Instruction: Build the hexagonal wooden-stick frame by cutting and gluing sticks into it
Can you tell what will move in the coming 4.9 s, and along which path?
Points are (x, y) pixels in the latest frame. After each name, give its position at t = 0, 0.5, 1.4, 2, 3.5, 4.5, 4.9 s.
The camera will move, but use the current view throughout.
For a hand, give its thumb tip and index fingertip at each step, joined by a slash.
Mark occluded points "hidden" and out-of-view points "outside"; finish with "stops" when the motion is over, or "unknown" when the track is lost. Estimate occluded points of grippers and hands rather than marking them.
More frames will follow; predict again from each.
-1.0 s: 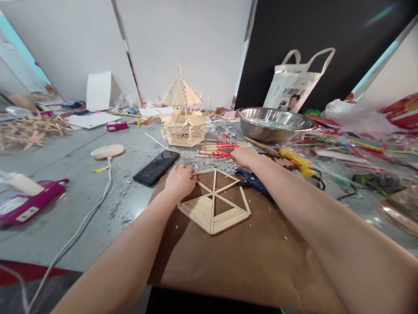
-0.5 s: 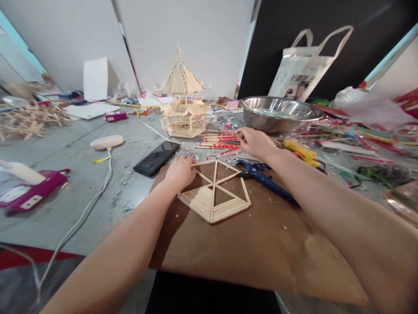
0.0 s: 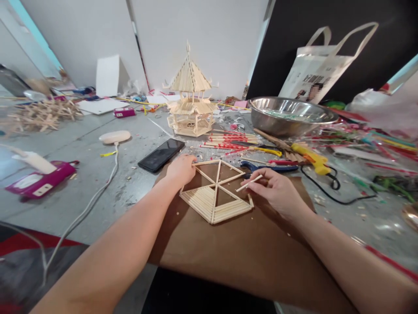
short wooden stick: (249, 183) (244, 191) (253, 181) (234, 187) (226, 201) stops
left hand: (191, 165)/(195, 161) (192, 162)/(190, 162) (203, 167)/(203, 163) (218, 172)/(215, 175) (223, 202)/(212, 204) stops
right hand: (248, 183)/(253, 181) (244, 190)/(247, 189) (254, 176)/(255, 179) (245, 189)/(246, 188) (234, 198)/(234, 200) stops

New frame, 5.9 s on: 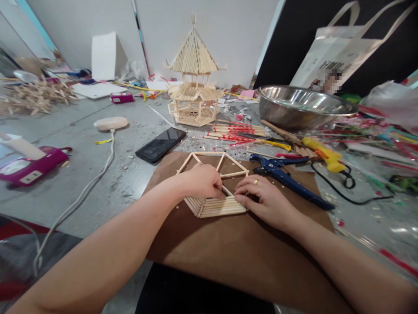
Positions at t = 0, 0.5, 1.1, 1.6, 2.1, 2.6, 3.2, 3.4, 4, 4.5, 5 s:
short wooden stick: (228, 197) (228, 196) (240, 183) (225, 158) (232, 161) (243, 175) (241, 172) (244, 170) (238, 176) stops
blue pipe cutter: (280, 172) (280, 172) (280, 172) (279, 169) (329, 135) (311, 160) (273, 173) (264, 175) (257, 180) stops
left hand: (223, 197)/(214, 198) (228, 192)/(221, 194) (236, 185)/(233, 189) (228, 162)/(224, 170) (235, 163)/(234, 171) (248, 178)/(243, 186) (242, 165)/(237, 173) (244, 169)/(237, 177) (248, 173)/(248, 179) (248, 175)/(246, 178) (244, 177)/(246, 178)
right hand: (238, 197)/(236, 198) (238, 195)/(237, 197) (248, 187)/(245, 188) (278, 180)/(287, 179) (302, 156)/(300, 149) (287, 184)/(268, 171) (275, 185)/(271, 162) (272, 190)/(263, 166) (262, 190)/(261, 173) (262, 190)/(261, 175) (263, 192)/(261, 179)

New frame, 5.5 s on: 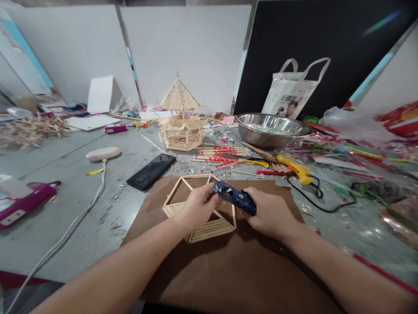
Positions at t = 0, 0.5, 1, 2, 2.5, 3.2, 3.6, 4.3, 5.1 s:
short wooden stick: (216, 194) (216, 197) (217, 201) (214, 215) (214, 214) (212, 216) (214, 216) (213, 220) (212, 220)
blue pipe cutter: (236, 197) (238, 194) (249, 181) (244, 186) (244, 186) (241, 186) stops
left hand: (221, 195)/(218, 203) (224, 194)/(220, 202) (221, 203)/(216, 209) (218, 218)/(214, 217) (215, 215)/(213, 217) (211, 216)/(210, 219) (213, 216)/(213, 219) stops
right hand: (246, 209)/(246, 201) (248, 205)/(249, 200) (248, 189)/(259, 179) (246, 192)/(254, 180) (246, 192)/(254, 180) stops

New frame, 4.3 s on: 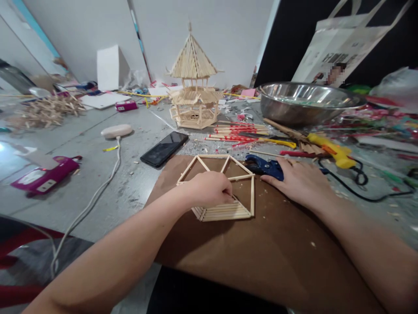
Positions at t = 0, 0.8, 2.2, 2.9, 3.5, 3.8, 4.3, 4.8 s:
yellow hot glue gun: (333, 150) (333, 150) (344, 142) (302, 157) (290, 178) (287, 179) (282, 182) (282, 183)
right hand: (263, 175)/(277, 161) (264, 174)/(279, 161) (349, 147)/(343, 149) (300, 181)/(289, 176) (291, 191)/(290, 198) unknown

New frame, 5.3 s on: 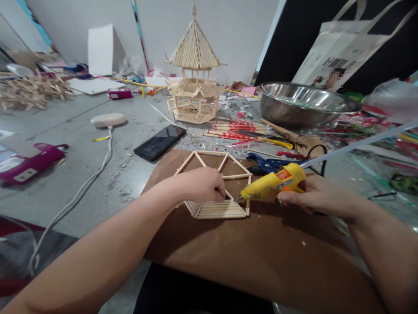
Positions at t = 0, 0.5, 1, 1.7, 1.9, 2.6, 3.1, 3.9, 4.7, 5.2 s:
yellow hot glue gun: (278, 182) (277, 181) (266, 184) (250, 187) (249, 188) (252, 186) (249, 190) hidden (290, 165) (288, 165)
left hand: (222, 199)/(224, 201) (222, 199)/(224, 200) (223, 190)/(225, 192) (218, 167)/(216, 171) (218, 167)/(217, 171) (219, 168)/(216, 172) (220, 167)/(217, 171) (218, 168)/(215, 173) (220, 199)/(219, 200) (220, 199)/(219, 199)

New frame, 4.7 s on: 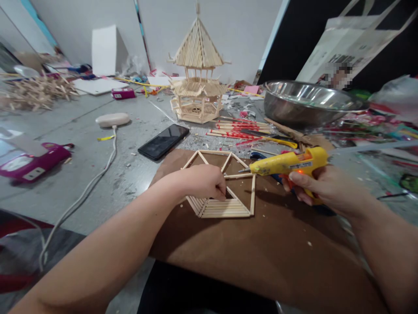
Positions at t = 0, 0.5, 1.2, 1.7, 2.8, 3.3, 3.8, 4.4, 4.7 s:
short wooden stick: hidden hidden hidden hidden (228, 199) (228, 199) (227, 199) (225, 184) (222, 164)
yellow hot glue gun: (296, 165) (294, 165) (294, 165) (294, 165) (284, 182) (284, 182) (286, 182) (298, 178) (328, 145)
left hand: (224, 199)/(224, 200) (224, 199)/(223, 199) (224, 199)/(223, 198) (223, 199)/(223, 198) (230, 199)/(231, 199) (229, 199)/(231, 199) (229, 199)/(231, 199) (228, 189)/(229, 191) (226, 168)/(223, 173)
right hand: (287, 173)/(292, 186) (286, 174)/(289, 185) (286, 177)/(287, 183) (286, 177)/(288, 185) (282, 194)/(290, 201) (282, 196)/(291, 202) (285, 197)/(293, 203) (297, 191)/(297, 199) (319, 152)/(314, 159)

